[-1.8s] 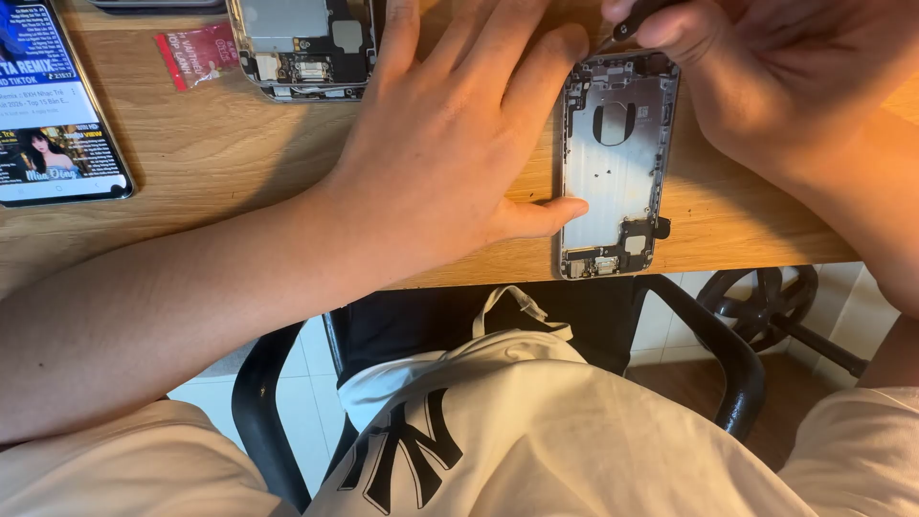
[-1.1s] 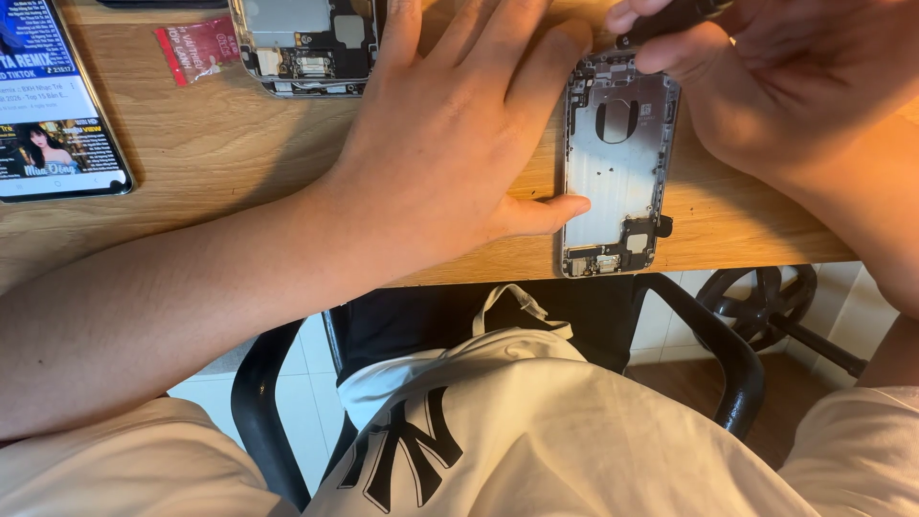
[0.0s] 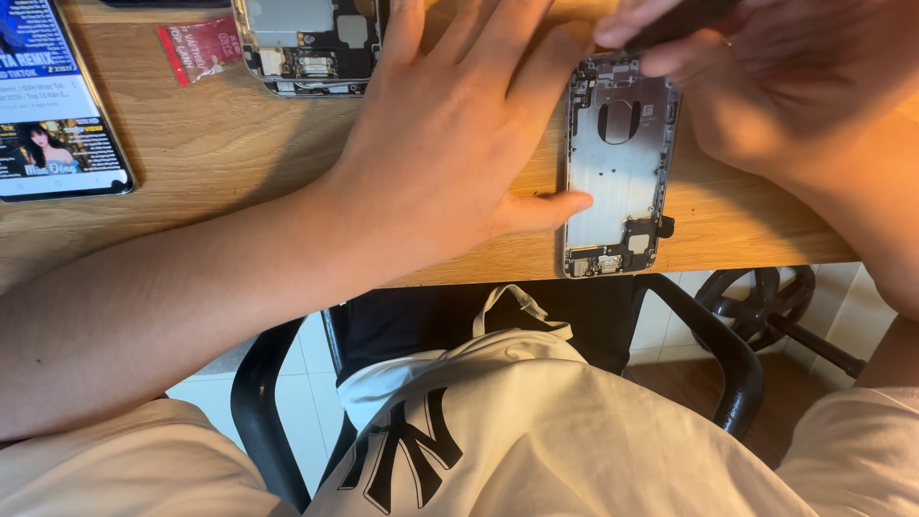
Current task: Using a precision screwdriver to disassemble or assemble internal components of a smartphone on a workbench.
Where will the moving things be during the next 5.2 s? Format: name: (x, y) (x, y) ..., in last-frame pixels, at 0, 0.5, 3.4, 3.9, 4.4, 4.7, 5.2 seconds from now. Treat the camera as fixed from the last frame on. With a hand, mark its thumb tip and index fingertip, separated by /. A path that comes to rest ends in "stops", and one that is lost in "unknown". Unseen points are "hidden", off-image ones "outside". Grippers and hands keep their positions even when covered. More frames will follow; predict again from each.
black precision screwdriver: (681, 22) (751, 46) hidden (713, 36) (740, 41) (754, 43) (774, 55)
left hand: (588, 196)/(569, 28) (607, 119)/(603, 109) (589, 178)/(559, 44) (589, 176)/(559, 48) (582, 177)/(593, 50) (587, 168)/(588, 70) (598, 156)/(591, 122)
right hand: (668, 18)/(648, 62) (709, 60)/(663, 70) unknown

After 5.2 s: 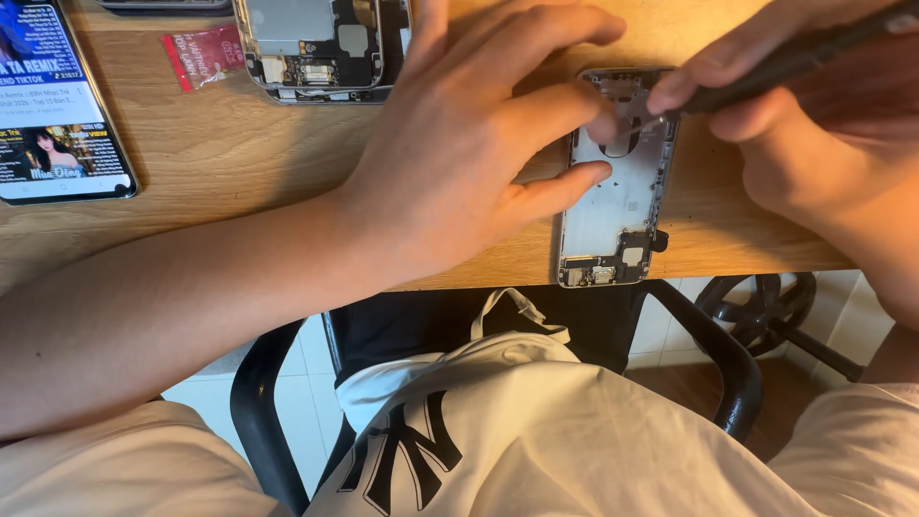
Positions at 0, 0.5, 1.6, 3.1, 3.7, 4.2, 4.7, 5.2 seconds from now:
black precision screwdriver: (775, 69) (781, 78) (789, 116) (798, 29) (768, 99) (752, 111) (745, 125) (743, 187)
open silver phone housing: (615, 177) (615, 177) (615, 177) (617, 148) (600, 110) stops
left hand: (600, 166)/(593, 133) (615, 143)/(606, 137) (607, 144)/(601, 146) (582, 286)/(621, 53) (563, 237)/(596, 8) (562, 242)/(598, 5) (566, 243)/outside (573, 241)/outside
right hand: (721, 90)/(710, 79) (713, 95)/(719, 91) (705, 140)/(704, 113) (725, 45)/(720, 53) (685, 155)/(875, 48) (674, 166)/(812, 64) (670, 160)/(708, 121) (808, 216)/(689, 179)

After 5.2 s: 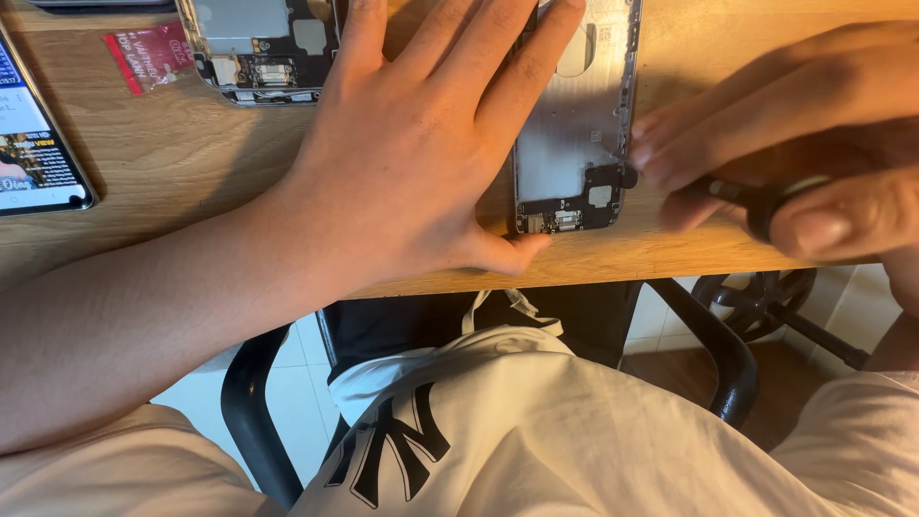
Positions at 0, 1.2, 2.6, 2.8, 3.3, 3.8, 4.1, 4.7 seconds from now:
black precision screwdriver: (729, 192) (730, 191) (684, 50) (703, 50) (750, 66) (777, 81) (777, 92) (765, 88)
left hand: (555, 243)/outside (541, 249)/outside (553, 250)/(573, 11) (577, 228)/(584, 60) (599, 157)/(596, 144) (600, 143)/(594, 141) (599, 147)/(602, 138) (596, 149)/(593, 144)
right hand: (798, 227)/(674, 181) (815, 254)/(726, 174) (617, 69)/(660, 93) (649, 51)/(661, 75) (690, 83)/(692, 81) (689, 103)/(688, 96) (674, 126)/(664, 112) (667, 110)/(670, 110)

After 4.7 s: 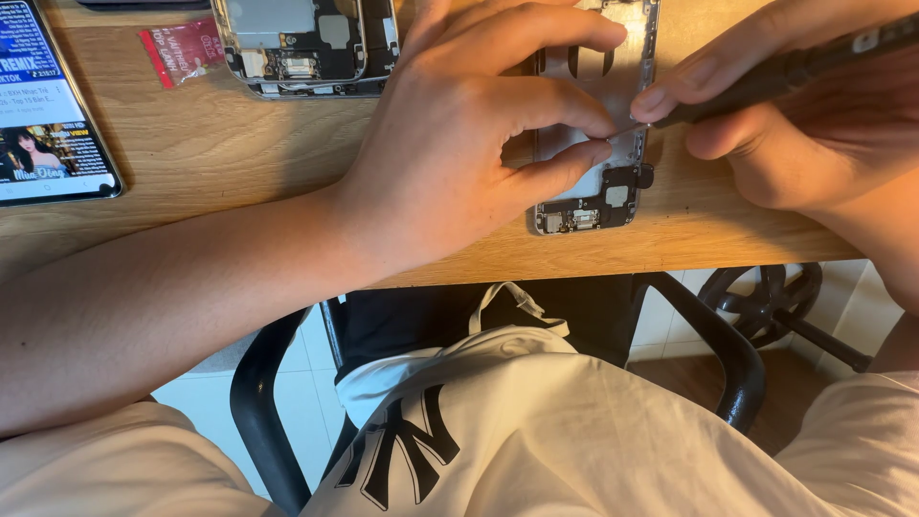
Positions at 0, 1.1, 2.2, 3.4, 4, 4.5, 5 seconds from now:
black precision screwdriver: (768, 79) (771, 142) (767, 123) (789, 129) (785, 149) (745, 63) (683, 55)
open silver phone housing: (593, 115) (595, 111) (596, 114) (594, 110) (598, 107) (605, 123) (613, 132)
left hand: (608, 138)/(606, 132) (581, 209)/(602, 39) (566, 217)/(578, 40) (570, 220)/(576, 15) (571, 214)/outside (571, 248)/(576, 4) (582, 255)/(580, 25)
right hand: (676, 101)/(678, 103) (813, 161)/(697, 97) (745, 172)/(761, 90) (847, 108)/(720, 112) (855, 171)/(710, 129) (682, 106)/(658, 109) (639, 117)/(602, 105)

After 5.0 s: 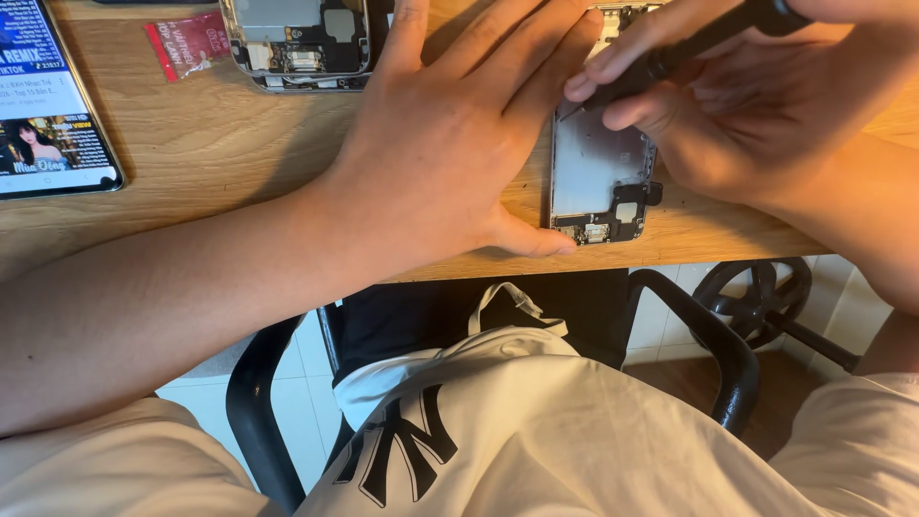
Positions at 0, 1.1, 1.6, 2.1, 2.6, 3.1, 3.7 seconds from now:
black precision screwdriver: (672, 55) (704, 42) (710, 47) (716, 54) (733, 60) (737, 62) (739, 67)
left hand: (577, 249)/(573, 22) (602, 131)/(591, 119) (599, 135)/(592, 125) (598, 132)/(593, 128) (597, 137)/(595, 123) (593, 132)/(589, 126) (590, 191)/(593, 60)
right hand: (631, 115)/(595, 105) (735, 30)/(703, 16) (734, 47)/(704, 24) (730, 56)/(700, 41) (715, 75)/(696, 57) (714, 76)/(702, 67) (708, 74)/(696, 75)

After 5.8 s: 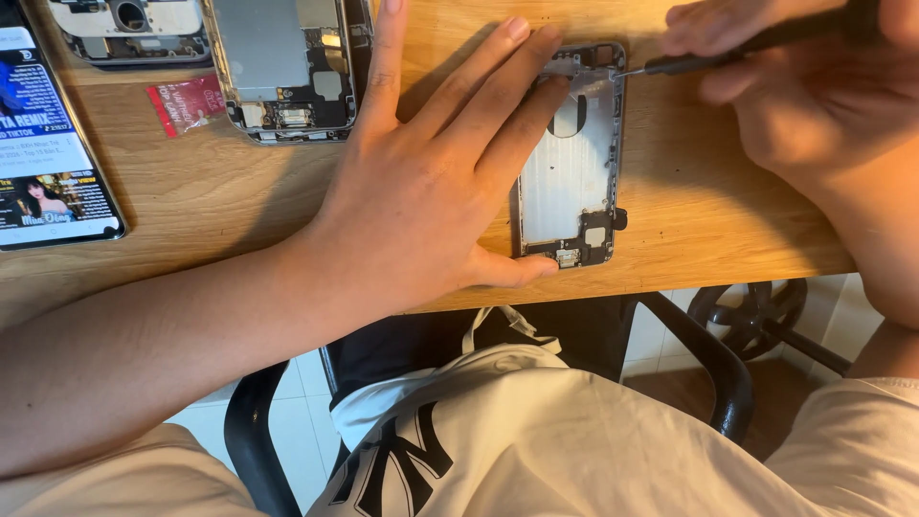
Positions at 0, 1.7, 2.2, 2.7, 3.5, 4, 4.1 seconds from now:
black precision screwdriver: (754, 42) hidden hidden (679, 105) (657, 110) (718, 125) (717, 128)
left hand: (549, 266)/(556, 77) (564, 204)/(558, 79) (425, 431)/outside (500, 339)/(594, 401) (516, 143)/(544, 135) (574, 187)/(569, 177) (577, 187)/(567, 176)

